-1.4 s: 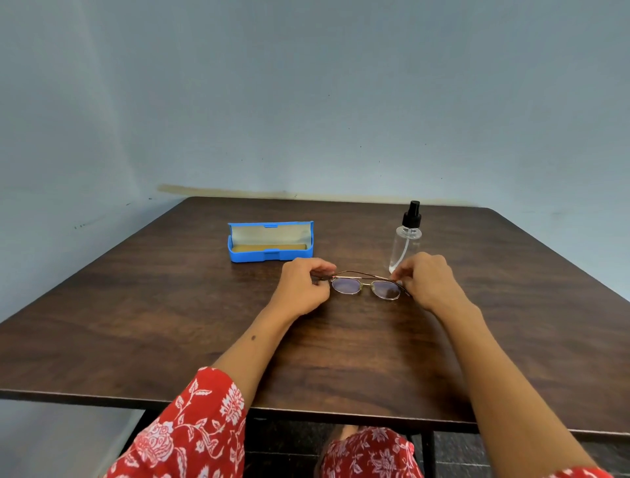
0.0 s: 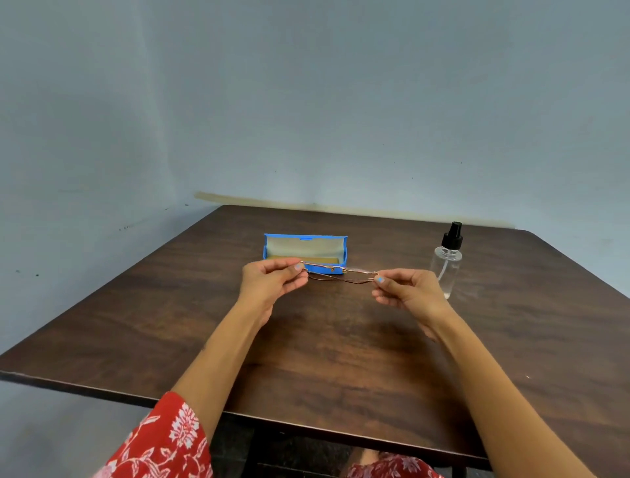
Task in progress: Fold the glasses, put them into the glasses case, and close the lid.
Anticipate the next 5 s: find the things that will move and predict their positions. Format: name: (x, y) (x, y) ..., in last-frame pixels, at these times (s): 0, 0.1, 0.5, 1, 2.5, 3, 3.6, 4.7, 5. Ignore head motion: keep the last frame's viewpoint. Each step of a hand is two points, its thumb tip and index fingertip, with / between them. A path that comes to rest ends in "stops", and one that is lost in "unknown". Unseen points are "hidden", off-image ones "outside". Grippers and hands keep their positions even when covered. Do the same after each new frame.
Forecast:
gold wire-frame glasses: (340, 273) (330, 268) (307, 252) (304, 256) (321, 264) (356, 276) (357, 278) hidden hidden
blue glasses case: (305, 253) (305, 253) (305, 253) (305, 253) (321, 258) (358, 271) stops
left hand: (300, 270)/(300, 263) (290, 267)/(290, 261) (274, 250)/(271, 246) (271, 252)/(270, 249) (278, 222)/(273, 235) (316, 231)/(312, 247) (316, 237)/(319, 249) (336, 258)/(310, 249) (337, 260)/(311, 250)
right hand: (377, 280)/(373, 277) (365, 273)/(363, 270) (342, 255)/(342, 250) (337, 255)/(338, 253) (353, 235)/(364, 238) (393, 245)/(405, 254) (398, 247)/(399, 250) (374, 263)/(401, 255) (372, 266)/(401, 257)

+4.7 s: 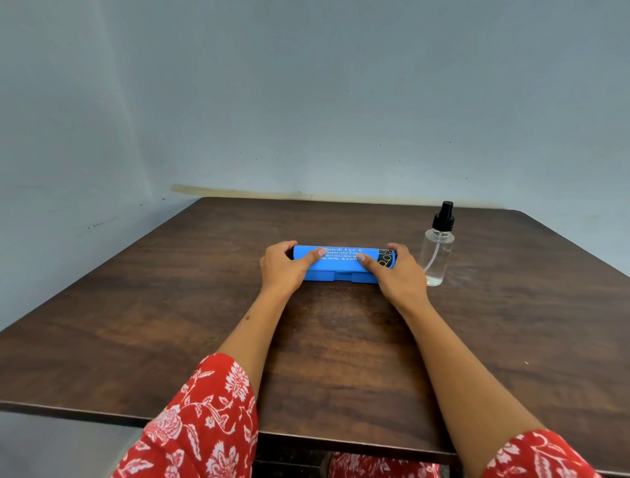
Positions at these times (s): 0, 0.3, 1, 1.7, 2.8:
left hand: (321, 246)/(294, 239) (322, 248)/(294, 240) (321, 248)/(294, 239) (318, 248)/(296, 235) (332, 256)/(291, 229)
right hand: (362, 250)/(390, 240) (360, 253)/(390, 242) (358, 254)/(397, 239) (368, 252)/(389, 245) (416, 256)/(452, 245)

